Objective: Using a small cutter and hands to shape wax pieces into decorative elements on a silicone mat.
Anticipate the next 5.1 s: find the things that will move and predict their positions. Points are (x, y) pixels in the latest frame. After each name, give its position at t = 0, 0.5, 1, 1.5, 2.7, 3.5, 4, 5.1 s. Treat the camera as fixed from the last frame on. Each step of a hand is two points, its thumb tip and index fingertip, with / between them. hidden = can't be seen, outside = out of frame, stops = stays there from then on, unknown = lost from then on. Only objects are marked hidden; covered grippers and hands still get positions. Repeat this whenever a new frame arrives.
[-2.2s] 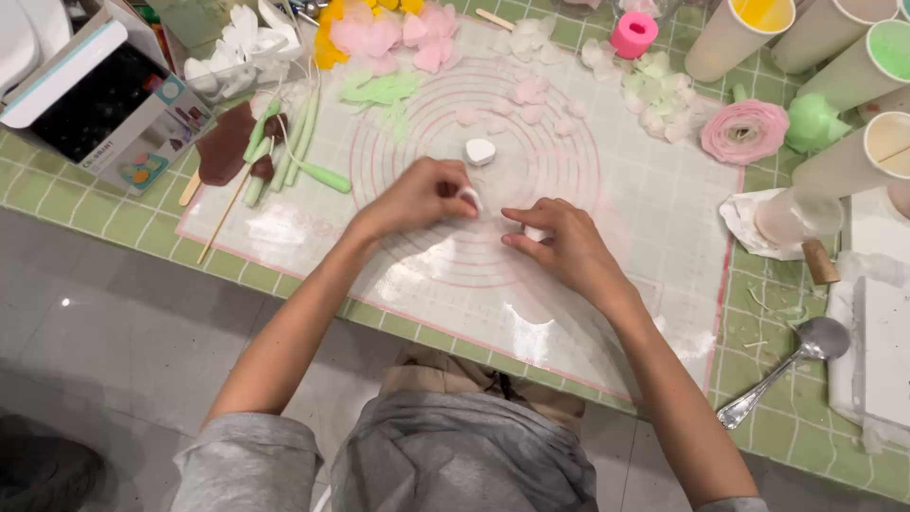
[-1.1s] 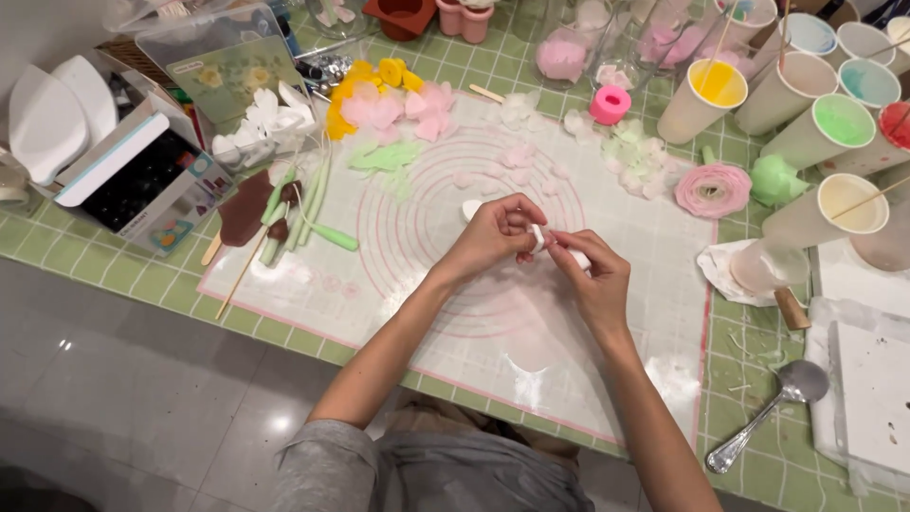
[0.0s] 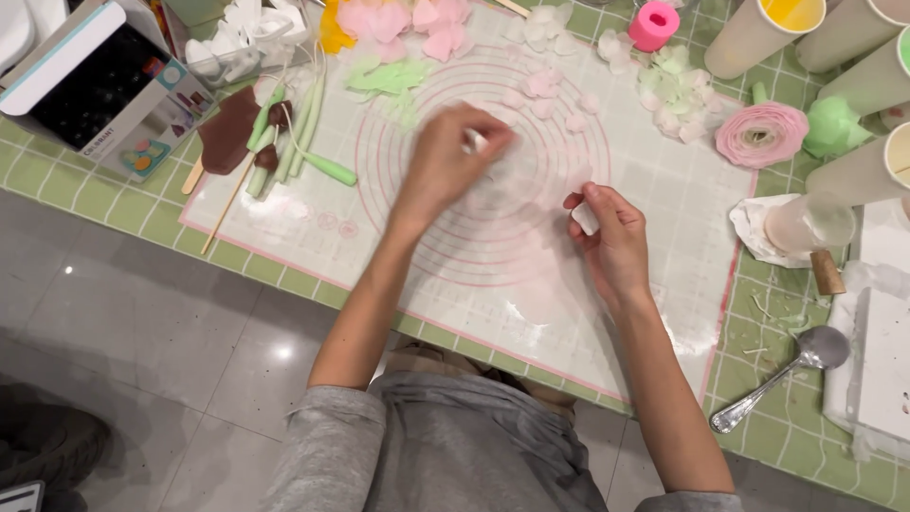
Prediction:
small white petal-shaped outline cutter: (473, 139) (439, 151) stops
white petal mold, rounded top half: (504, 136) (504, 136) (504, 136) (504, 136) (607, 182) (607, 183) (593, 189) (597, 189)
white petal mold, cupped bottom half: (584, 216) (576, 201) (581, 199) (579, 195) hidden (594, 204) (584, 210) (586, 207)
left hand: (509, 138)/(503, 130) (559, 190)/(561, 189) (576, 199)/(567, 193) (577, 190)/(567, 171) (572, 202)/(634, 134) (586, 196)/(592, 172) (583, 203)/(578, 184) (583, 193)/(578, 185)
right hand: (592, 188)/(576, 198) (601, 187)/(563, 171) (603, 182)/(568, 178) (604, 184)/(572, 173) (620, 181)/(590, 172) (606, 197)/(607, 169) (595, 203)/(595, 176) (601, 197)/(592, 173)

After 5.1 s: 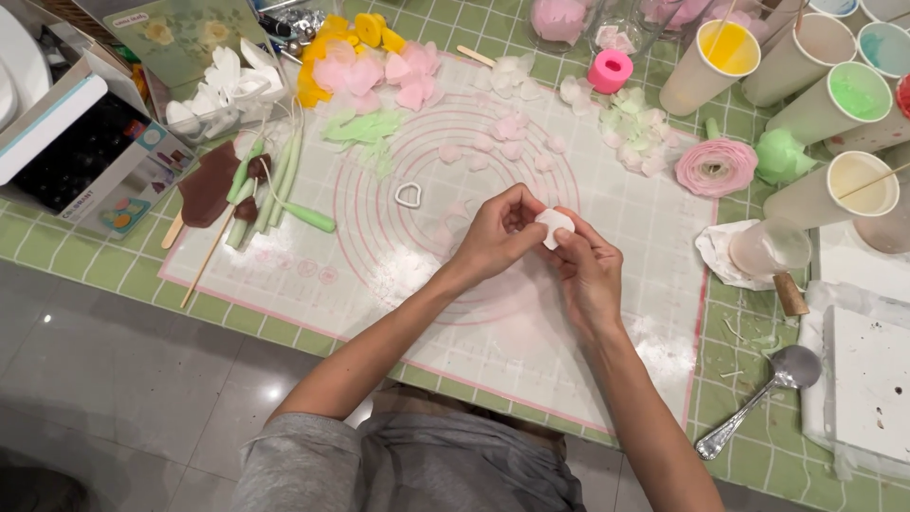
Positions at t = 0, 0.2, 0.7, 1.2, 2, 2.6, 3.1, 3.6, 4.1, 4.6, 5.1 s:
small white petal-shaped outline cutter: (408, 195) (408, 195) (408, 195) (408, 195) (408, 195) (408, 195) (408, 195) (444, 217) (480, 240) (479, 241) hidden
white petal mold, rounded top half: (555, 225) (555, 222) (560, 222) (499, 183) (434, 188) stops
white petal mold, cupped bottom half: (550, 240) (552, 239) (556, 230) (560, 222) (566, 225) (566, 215) (579, 225) (598, 229) (522, 240) (519, 240) (506, 238)
left hand: (546, 228)/(541, 220) (547, 231)/(544, 220) (557, 245)/(552, 189) (515, 207)/(503, 181) (554, 235)/(551, 210) (457, 116)/(448, 105) (437, 157)/(431, 150) (442, 230)/(440, 198) (480, 254)/(489, 213) (475, 248)/(473, 232) (481, 236)/(474, 229)
right hand: (563, 231)/(554, 209) (564, 230)/(556, 208) (567, 227)/(559, 209) (581, 221)/(557, 201) (576, 226)/(565, 211) (588, 215)/(572, 193) (605, 221)/(579, 200) (575, 218)/(568, 218) (494, 248)/(497, 228) (490, 249)/(492, 232) (487, 254)/(490, 240)

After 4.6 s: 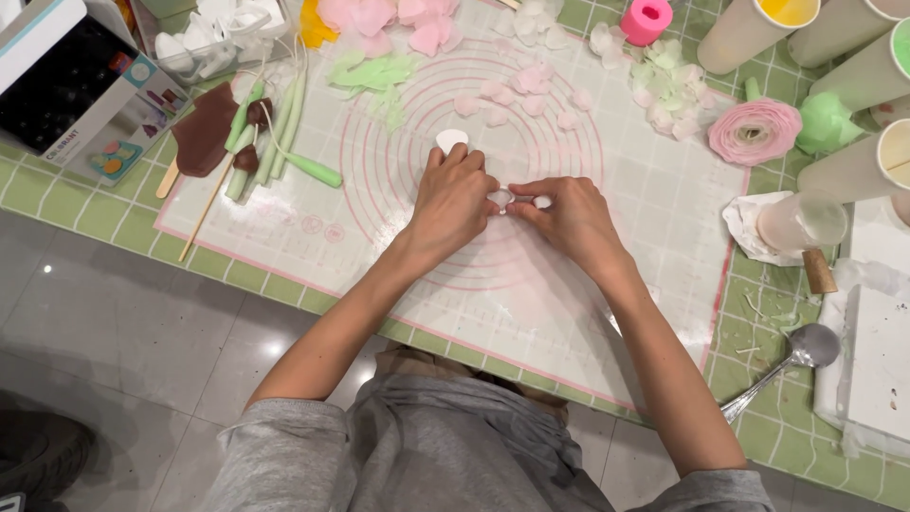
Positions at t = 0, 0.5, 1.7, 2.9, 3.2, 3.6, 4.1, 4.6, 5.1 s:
small white petal-shaped outline cutter: (500, 201) hidden (507, 193) (506, 190) (546, 154) (561, 175) (562, 178) (553, 148) (518, 142)
white petal mold, cupped bottom half: (542, 202) (528, 199) (585, 201) (587, 219) (604, 197) (608, 206) (611, 204) stops
left hand: (494, 208)/(493, 191) (501, 196)/(494, 187) (502, 183)/(502, 160) (500, 206)/(503, 193) (550, 161)/(564, 153) (563, 174)/(569, 165) (563, 171)/(557, 166) (550, 152)/(555, 145) (546, 142)/(545, 136)
right hand: (510, 210)/(513, 192) (507, 215)/(510, 201) (550, 216)/(554, 180) (546, 225)/(550, 190) (566, 180)/(579, 142) (571, 190)/(576, 166) (576, 188)/(572, 178) (590, 184)/(579, 187) (590, 183)/(577, 183)

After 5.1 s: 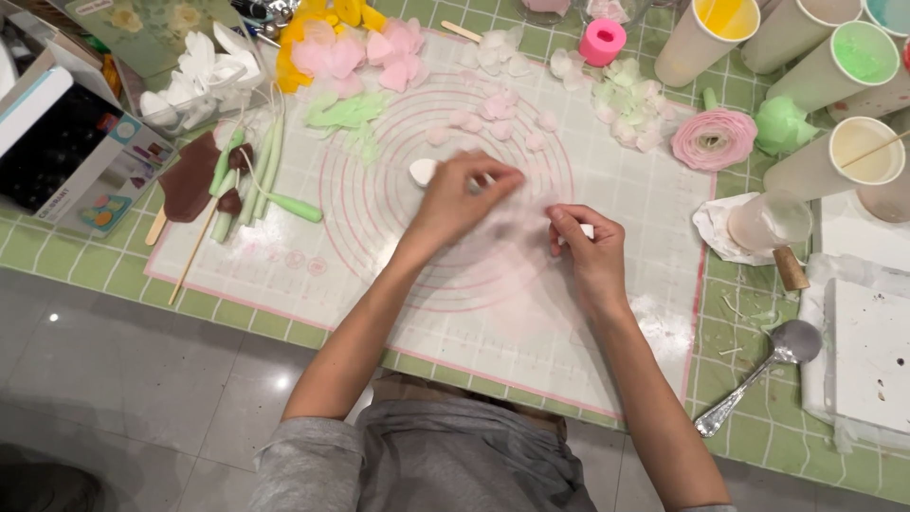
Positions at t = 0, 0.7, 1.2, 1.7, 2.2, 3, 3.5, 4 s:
small white petal-shaped outline cutter: (481, 181) (458, 170) stops
white petal mold, rounded top half: (422, 171) (422, 171) (422, 171) (429, 168) (552, 203) (551, 217) stops
white petal mold, cupped bottom half: (586, 230) (546, 218) (543, 214) (544, 207) (545, 217) (546, 234) (539, 241) (546, 236)
left hand: (509, 177)/(508, 172) (542, 214)/(532, 211) (543, 209)/(535, 197) (424, 185)/(429, 156) (541, 230)/(564, 160) (542, 226)/(546, 209) (541, 222)/(535, 215) (544, 231)/(541, 210)
right hand: (556, 213)/(545, 214) (565, 205)/(530, 195) (563, 209)/(534, 194) (571, 204)/(542, 191) (575, 204)/(544, 191) (554, 227)/(554, 198) (551, 230)/(543, 205) (557, 228)/(549, 202)

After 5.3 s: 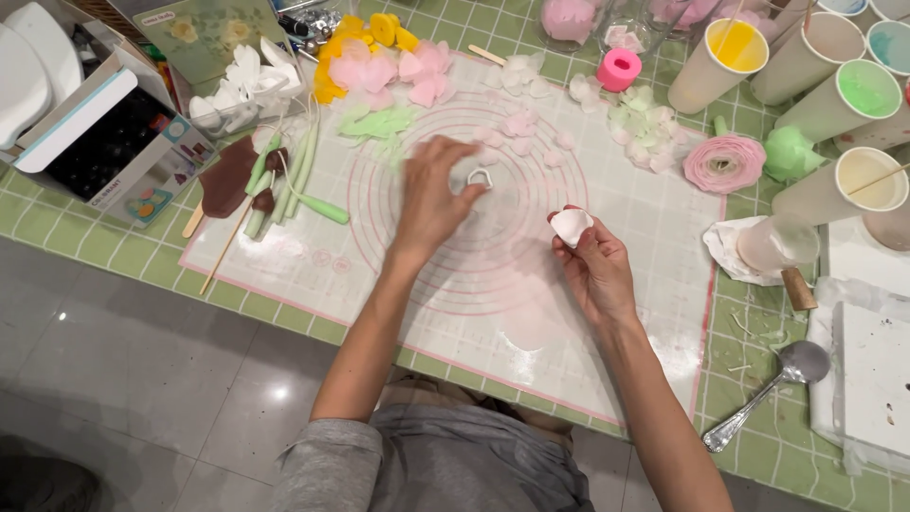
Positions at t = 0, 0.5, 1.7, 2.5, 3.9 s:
small white petal-shaped outline cutter: (479, 178) (479, 178) (479, 178) (479, 178) (511, 220)
white petal mold, cupped bottom half: (570, 226) (568, 228) (621, 197) (606, 208) (536, 223)
left hand: (475, 191)/(466, 149) (557, 231)/(556, 218) (531, 236)/(533, 241) (584, 177)/(581, 173) (502, 233)/(512, 211)
right hand: (592, 226)/(566, 211) (576, 231)/(567, 215) (643, 201)/(625, 187) (629, 208)/(614, 192) (523, 234)/(522, 213)

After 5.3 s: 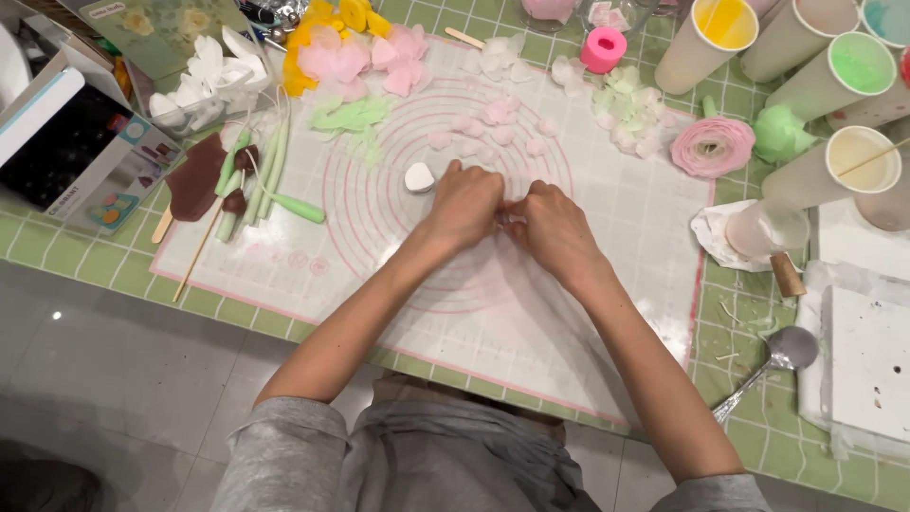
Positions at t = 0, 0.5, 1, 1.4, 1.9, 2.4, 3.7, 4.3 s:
small white petal-shaped outline cutter: hidden (504, 220) (505, 224) (501, 225) (503, 219) (540, 193) (539, 203) (513, 178)
thin pale pink wax petal: hidden hidden hidden hidden hidden hidden (555, 204) (574, 202)
left hand: (496, 219)/(491, 212) (503, 234)/(501, 213) (501, 235)/(505, 212) (500, 238)/(506, 214) (499, 236)/(499, 223) (544, 193)/(549, 182) (538, 201)/(545, 192) (522, 174)/(534, 162)
right hand: (515, 229)/(504, 212) (551, 233)/(552, 202) (537, 229)/(541, 201) (539, 229)/(543, 200) (543, 225)/(546, 195) (561, 221)/(557, 190) (560, 215)/(558, 195) (578, 208)/(570, 206)

